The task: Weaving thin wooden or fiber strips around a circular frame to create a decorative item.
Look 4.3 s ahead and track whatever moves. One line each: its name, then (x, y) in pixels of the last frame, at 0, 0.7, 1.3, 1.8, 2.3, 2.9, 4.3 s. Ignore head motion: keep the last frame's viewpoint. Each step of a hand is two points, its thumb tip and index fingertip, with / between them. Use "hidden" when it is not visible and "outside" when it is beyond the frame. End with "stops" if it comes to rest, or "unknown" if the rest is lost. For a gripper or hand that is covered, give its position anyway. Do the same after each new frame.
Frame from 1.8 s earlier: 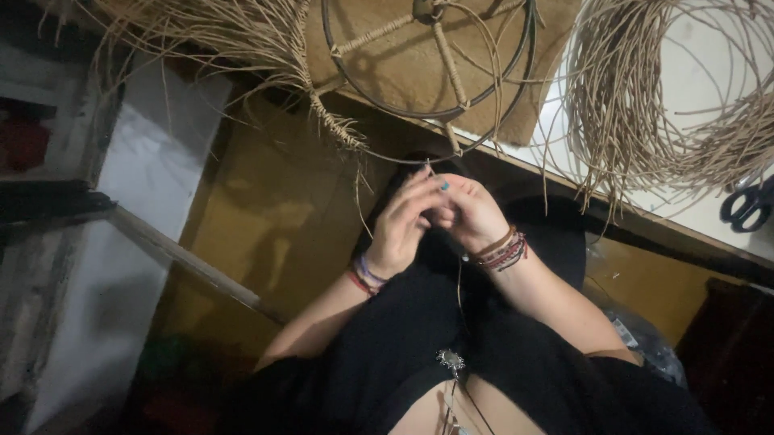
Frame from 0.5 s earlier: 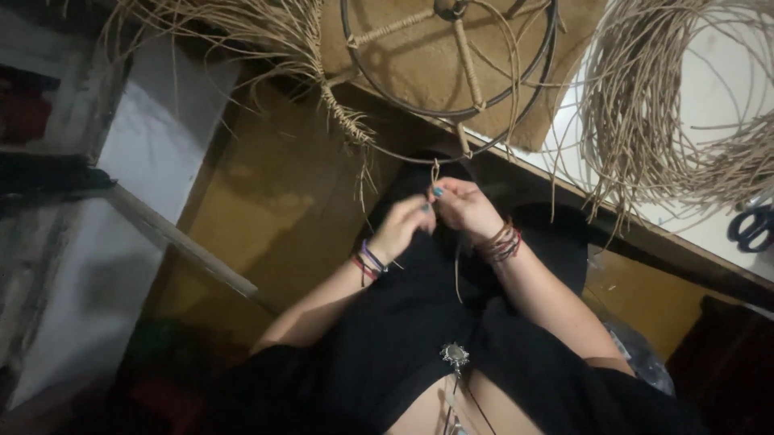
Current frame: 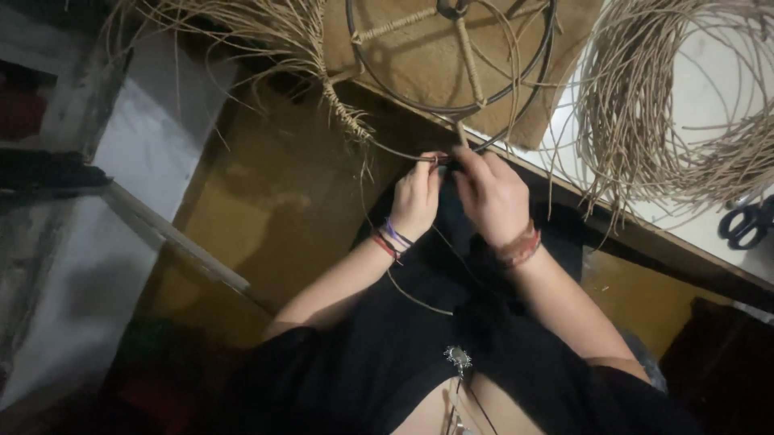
thin tan fiber strand: (411, 224) (360, 204) hidden hidden hidden hidden hidden
thin tan fiber strand: hidden hidden hidden hidden (542, 212) (499, 255) (508, 241)
left hand: (438, 169)/(442, 156) (364, 163)/(366, 180) (513, 213)/(525, 202) (518, 187)/(544, 173) (493, 137)/(524, 134) (374, 149)/(384, 175) (520, 204)/(532, 197)
right hand: (459, 175)/(458, 154) (457, 164)/(453, 156) (663, 86)/(664, 77) (650, 19)/(653, 15) (635, 195)/(616, 181) (682, 219)/(670, 223) (513, 231)/(512, 227)

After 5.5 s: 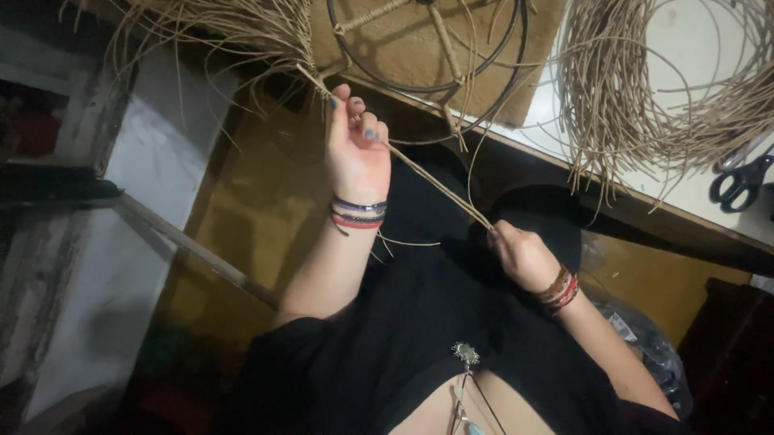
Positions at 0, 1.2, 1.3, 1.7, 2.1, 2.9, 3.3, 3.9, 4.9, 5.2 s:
thin tan fiber strand: (417, 169) (443, 191) (449, 178) (450, 168) (444, 164) (448, 170) (437, 180) (439, 174) (439, 165) (432, 177)
left hand: (333, 99)/(342, 89) (454, 187)/(463, 181) (451, 156)/(461, 151) (451, 158)/(447, 128) (448, 151)/(435, 107) (445, 158)/(464, 133) (427, 187)/(449, 154) (439, 170)/(460, 140) (427, 159)/(463, 121) (441, 184)/(436, 160)
right hand: (495, 239)/(493, 237) (447, 202)/(438, 195) (447, 185)/(450, 184) (456, 181)/(446, 172) (462, 181)/(446, 167) (449, 186)/(445, 181) (445, 192)/(439, 187) (452, 183)/(438, 176) (449, 177)/(434, 169) (446, 183)/(439, 181)

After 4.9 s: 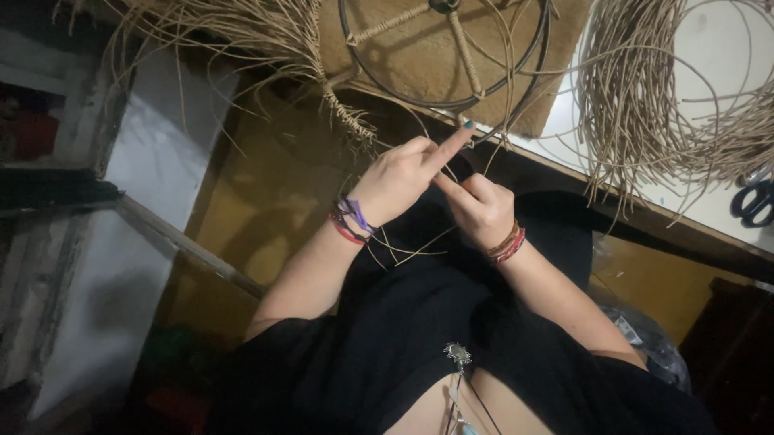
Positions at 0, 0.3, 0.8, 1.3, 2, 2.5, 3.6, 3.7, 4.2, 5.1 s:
thin tan fiber strand: (443, 173) (435, 184) (434, 184) (438, 174) (431, 170) (423, 215) (392, 226) (393, 230) (400, 235) (359, 211)
left hand: (430, 166)/(468, 129) (445, 192)/(439, 168) (396, 236)/(411, 171) (364, 103)/(369, 134) (343, 135)/(368, 176) (394, 191)/(418, 202) (425, 162)/(427, 163) (428, 159)/(432, 163) (412, 157)/(426, 161) (359, 171)/(341, 168)
right hand: (453, 185)/(438, 176) (449, 190)/(441, 187) (442, 183)/(432, 184) (454, 187)/(447, 177) (438, 192)/(423, 182) (429, 185)/(426, 198) (436, 149)/(441, 145) (435, 150)/(439, 145) (435, 151)/(439, 146) (488, 156)/(478, 148)

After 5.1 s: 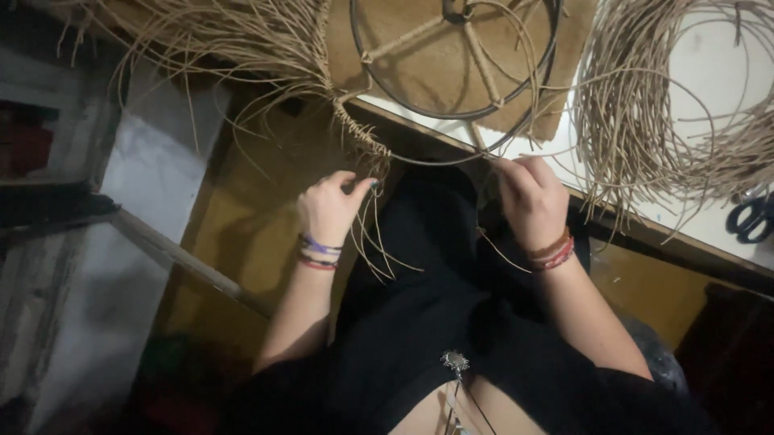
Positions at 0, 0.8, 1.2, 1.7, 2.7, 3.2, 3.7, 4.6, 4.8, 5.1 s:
thin tan fiber strand: hidden (472, 269) (461, 246) (486, 237) (418, 190) (461, 205) (409, 160) (469, 181) (462, 189) (453, 193)
left hand: (370, 183)/(350, 180) (418, 166)/(433, 180) (327, 165)/(340, 173) (469, 200)/(485, 192) (343, 133)/(355, 120) (414, 185)/(444, 176) (430, 172)/(430, 157) (476, 158)/(474, 148) (448, 178)/(448, 136) (444, 232)/(451, 192)
right hand: (501, 169)/(492, 162) (549, 228)/(528, 213) (646, 221)/(632, 212) (504, 253)/(488, 255) (488, 253)/(488, 253) (505, 206)/(482, 202) (450, 161)/(443, 151) (473, 188)/(470, 180) (474, 191)/(464, 193) (464, 185)/(452, 189)

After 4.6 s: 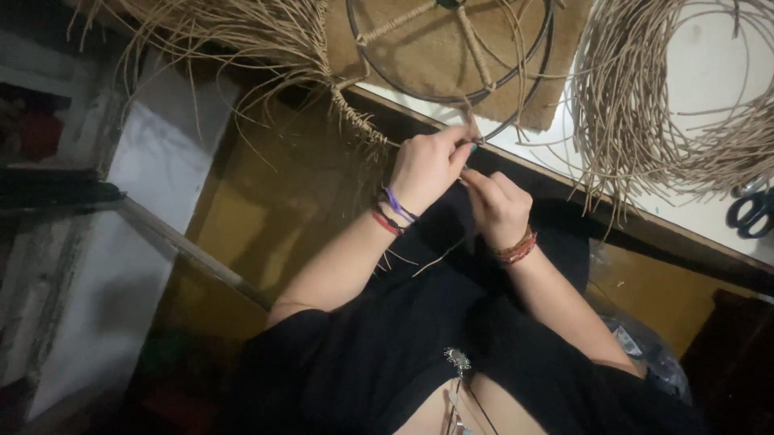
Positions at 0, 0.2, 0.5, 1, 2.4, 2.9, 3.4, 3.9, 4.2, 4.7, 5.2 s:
thin tan fiber strand: (462, 173) (454, 180) (445, 184) (438, 171) (432, 189) (417, 203) (423, 208) (369, 211) (365, 197) hidden hidden
left hand: (469, 150)/(467, 140) (439, 168)/(439, 125) (434, 222)/(442, 181) (359, 96)/(368, 132) (417, 193)/(412, 220) (429, 155)/(433, 147) (429, 161)/(431, 147) (380, 153)/(391, 159) (371, 190)/(351, 193) (510, 228)/(525, 214) (554, 138)/(579, 120)
right hand: (465, 180)/(463, 172) (467, 183)/(456, 185) (457, 176)/(445, 181) (454, 186)/(453, 179) (436, 181)/(427, 188) (446, 167)/(447, 134) (443, 149)/(446, 140) (450, 157)/(449, 145) (500, 189)/(495, 176) (603, 108)/(596, 98) (650, 138)/(619, 152)

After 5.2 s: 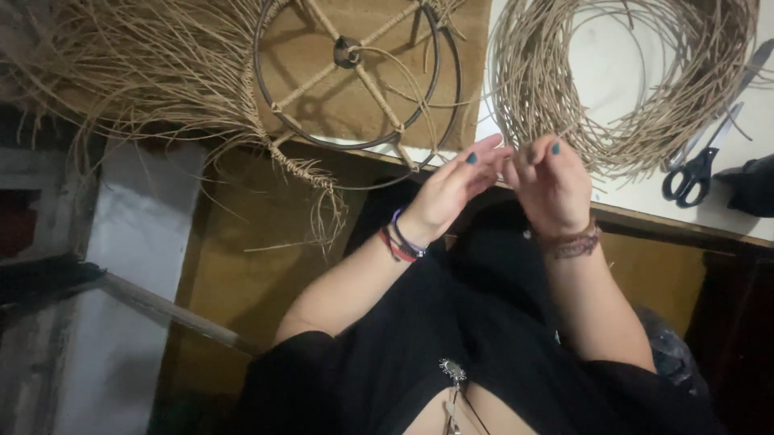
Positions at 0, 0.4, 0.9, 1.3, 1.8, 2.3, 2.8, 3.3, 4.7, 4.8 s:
thin tan fiber strand: (510, 157) (490, 213) (414, 264) (427, 225) (422, 298) (370, 201) (357, 210) (352, 205) (415, 203) (413, 200)
left hand: (477, 155)/(498, 134) (464, 125)/(491, 131) (303, 148)/(311, 135) (415, 188)/(431, 176) (311, 154)/(321, 144) (273, 150)/(278, 135) (260, 163)/(267, 149) (249, 159)/(253, 146) (411, 189)/(418, 183) (409, 179)/(413, 174)
right hand: (557, 142)/(535, 158) (576, 202)/(564, 199) (561, 230)/(546, 226) (437, 232)/(430, 237) (481, 223)/(464, 230) (461, 253)/(463, 253) (454, 252)/(445, 260) (448, 249)/(446, 251) (414, 217)/(420, 216) (415, 206)/(414, 196)

